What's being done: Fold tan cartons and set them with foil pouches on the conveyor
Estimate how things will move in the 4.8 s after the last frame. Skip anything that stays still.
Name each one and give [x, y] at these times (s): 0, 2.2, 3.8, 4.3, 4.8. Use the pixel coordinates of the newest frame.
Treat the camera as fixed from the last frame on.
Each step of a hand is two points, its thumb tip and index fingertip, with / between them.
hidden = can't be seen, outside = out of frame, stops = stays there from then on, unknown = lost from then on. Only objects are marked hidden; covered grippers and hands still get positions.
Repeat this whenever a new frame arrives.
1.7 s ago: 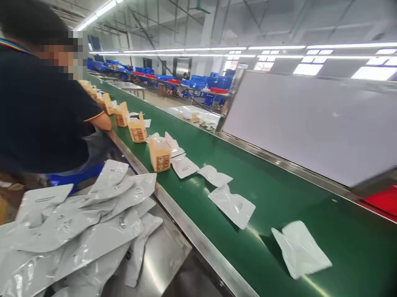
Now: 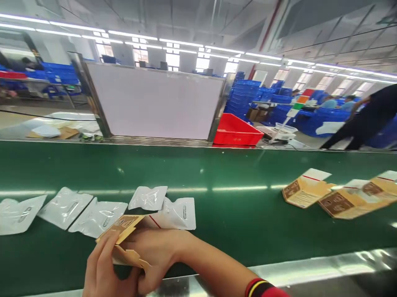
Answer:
tan carton: hidden outside [252, 212] hidden hidden
white foil pouch: [177, 213] [179, 190] hidden hidden hidden
tan carton: outside outside outside outside [39, 201]
left hand: [129, 254]/[114, 233] [9, 256]/outside [52, 260]/[17, 258] outside outside
right hand: [136, 284]/[114, 265] [165, 204]/[174, 192] unknown

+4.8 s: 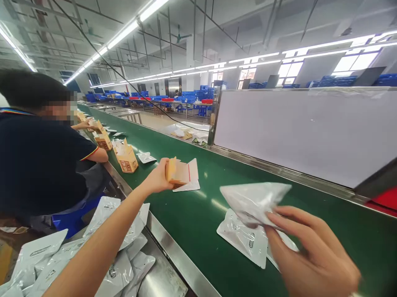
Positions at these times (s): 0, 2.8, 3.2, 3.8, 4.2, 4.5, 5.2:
white foil pouch: [243, 237] hidden [188, 237] [149, 267] [164, 240] [167, 230] [202, 173]
tan carton: [126, 157] [126, 157] [126, 157] [126, 157] [126, 157] [126, 157] [185, 201]
left hand: [175, 187]/[173, 165] outside outside outside outside outside/[130, 295] [186, 202]/[183, 176]

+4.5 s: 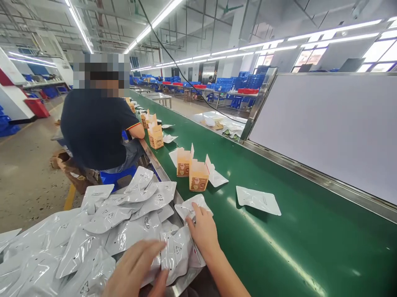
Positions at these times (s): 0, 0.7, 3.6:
white foil pouch: [192, 208] [249, 161] hidden
tan carton: [199, 175] [216, 186] hidden
tan carton: [184, 162] [184, 162] [269, 235]
white foil pouch: [258, 200] [258, 200] outside
left hand: [160, 266]/[167, 248] [215, 188]/[217, 162] [276, 250]/[256, 214]
right hand: [191, 213]/[192, 202] [251, 181]/[241, 175] outside

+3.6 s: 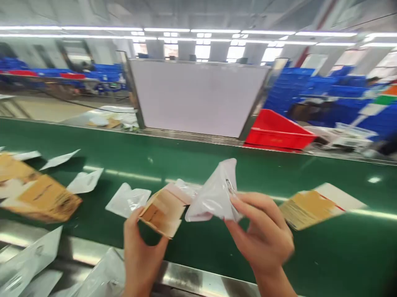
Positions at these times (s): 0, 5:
left hand: [162, 224]/[141, 207] [76, 204]/[21, 199]
right hand: [224, 202]/[225, 194] [194, 202]/[197, 191]

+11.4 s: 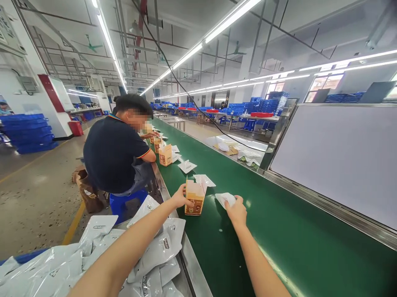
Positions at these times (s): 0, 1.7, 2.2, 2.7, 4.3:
tan carton: [165, 154] [165, 154] [177, 163] [190, 172] outside
white foil pouch: [204, 181] [204, 181] [223, 202] [259, 210] hidden
left hand: [197, 207]/[189, 185] [208, 272]/[209, 257] unknown

